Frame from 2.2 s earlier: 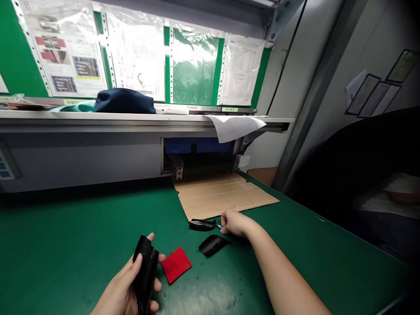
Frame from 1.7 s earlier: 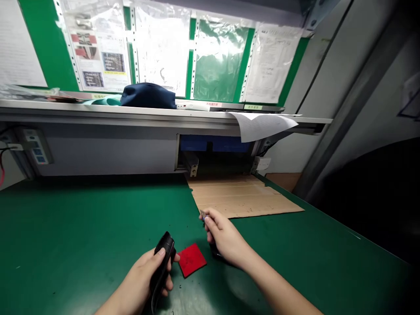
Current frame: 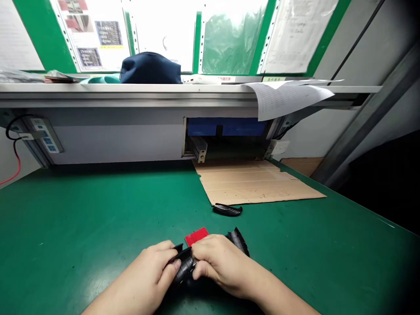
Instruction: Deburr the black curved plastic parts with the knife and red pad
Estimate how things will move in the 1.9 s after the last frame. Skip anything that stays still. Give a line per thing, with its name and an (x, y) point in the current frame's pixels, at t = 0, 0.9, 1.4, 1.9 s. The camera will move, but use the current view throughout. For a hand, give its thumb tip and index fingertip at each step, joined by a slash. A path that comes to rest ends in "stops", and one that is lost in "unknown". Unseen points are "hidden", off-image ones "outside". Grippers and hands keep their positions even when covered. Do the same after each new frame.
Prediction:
black curved plastic part: (184, 264) (172, 255) (175, 255) (177, 249)
left hand: (184, 256)/(188, 271) (179, 237)/(186, 246) (181, 243)/(183, 259) (177, 239)/(181, 253)
right hand: (193, 267)/(205, 265) (189, 244)/(200, 244) (182, 254)/(194, 253) (220, 233)/(214, 226)

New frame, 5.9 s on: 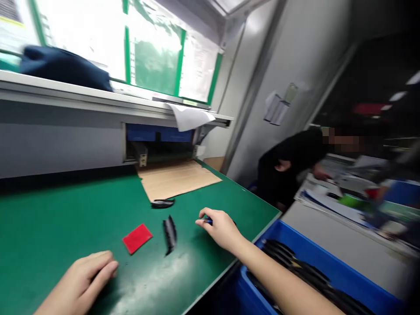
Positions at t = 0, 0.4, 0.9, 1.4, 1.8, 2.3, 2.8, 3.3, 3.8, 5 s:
black curved plastic part: (170, 234) (164, 230) (86, 236) (78, 231) (85, 237) (86, 242) (88, 238) (88, 232) (76, 247) hidden
black curved plastic part: (163, 204) (163, 204) (163, 204) (163, 204) (163, 204) (163, 204) (163, 204) (157, 199) (130, 201) (80, 244)
blue utility knife: (208, 221) (172, 220) (111, 221) (132, 209) (146, 201) (144, 207) (147, 203) (149, 200) (151, 197) (142, 202)
left hand: (111, 262)/(98, 285) (112, 254)/(110, 258) (100, 238)/(91, 215) (88, 233)/(86, 215) (92, 240)/(91, 222) (93, 244)/(93, 228) (89, 243)/(90, 226) (89, 227)/(93, 222) (95, 230)/(91, 229) (91, 239)/(84, 225)
right hand: (199, 222)/(202, 222) (160, 220)/(164, 224) (91, 212)/(105, 206) (101, 232)/(110, 215) (105, 232)/(122, 226) (103, 240)/(124, 237) (107, 236)/(118, 231) (146, 203)/(145, 195) (132, 198)/(136, 199) (99, 241)/(116, 228)

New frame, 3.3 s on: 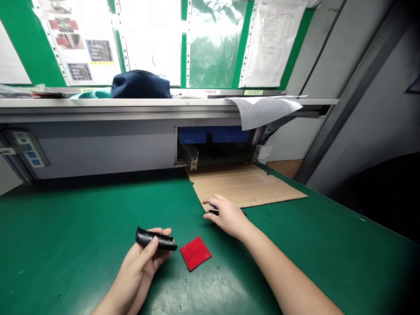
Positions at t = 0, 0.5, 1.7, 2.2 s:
black curved plastic part: (156, 240) (147, 251) hidden hidden
black curved plastic part: (214, 211) (188, 211) (150, 250) (152, 254)
blue utility knife: (213, 218) (215, 214) (210, 222) (210, 226)
left hand: (158, 237)/(159, 230) (162, 239)/(157, 235) (164, 258)/(155, 236) (167, 263)/(158, 241)
right hand: (205, 216)/(204, 207) (194, 211)/(197, 213) (172, 265)/(181, 244) (172, 263)/(186, 257)

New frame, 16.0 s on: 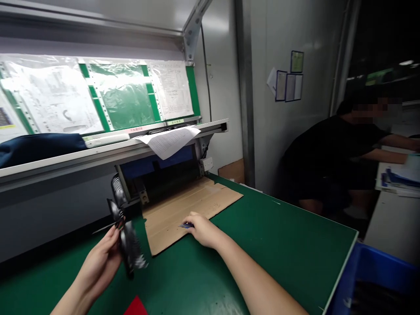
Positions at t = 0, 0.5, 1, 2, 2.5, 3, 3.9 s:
blue utility knife: (188, 226) (164, 253) (154, 250) stops
red square pad: (136, 307) (136, 307) (119, 291) (111, 309) outside outside outside
black plastic parts on a sprue: (125, 232) outside outside outside outside outside outside
left hand: (122, 231)/(125, 219) outside/(77, 301) outside outside outside outside outside
right hand: (188, 230)/(184, 227) (154, 259)/(148, 255) outside/(88, 299) outside outside outside (91, 309)/(79, 310)

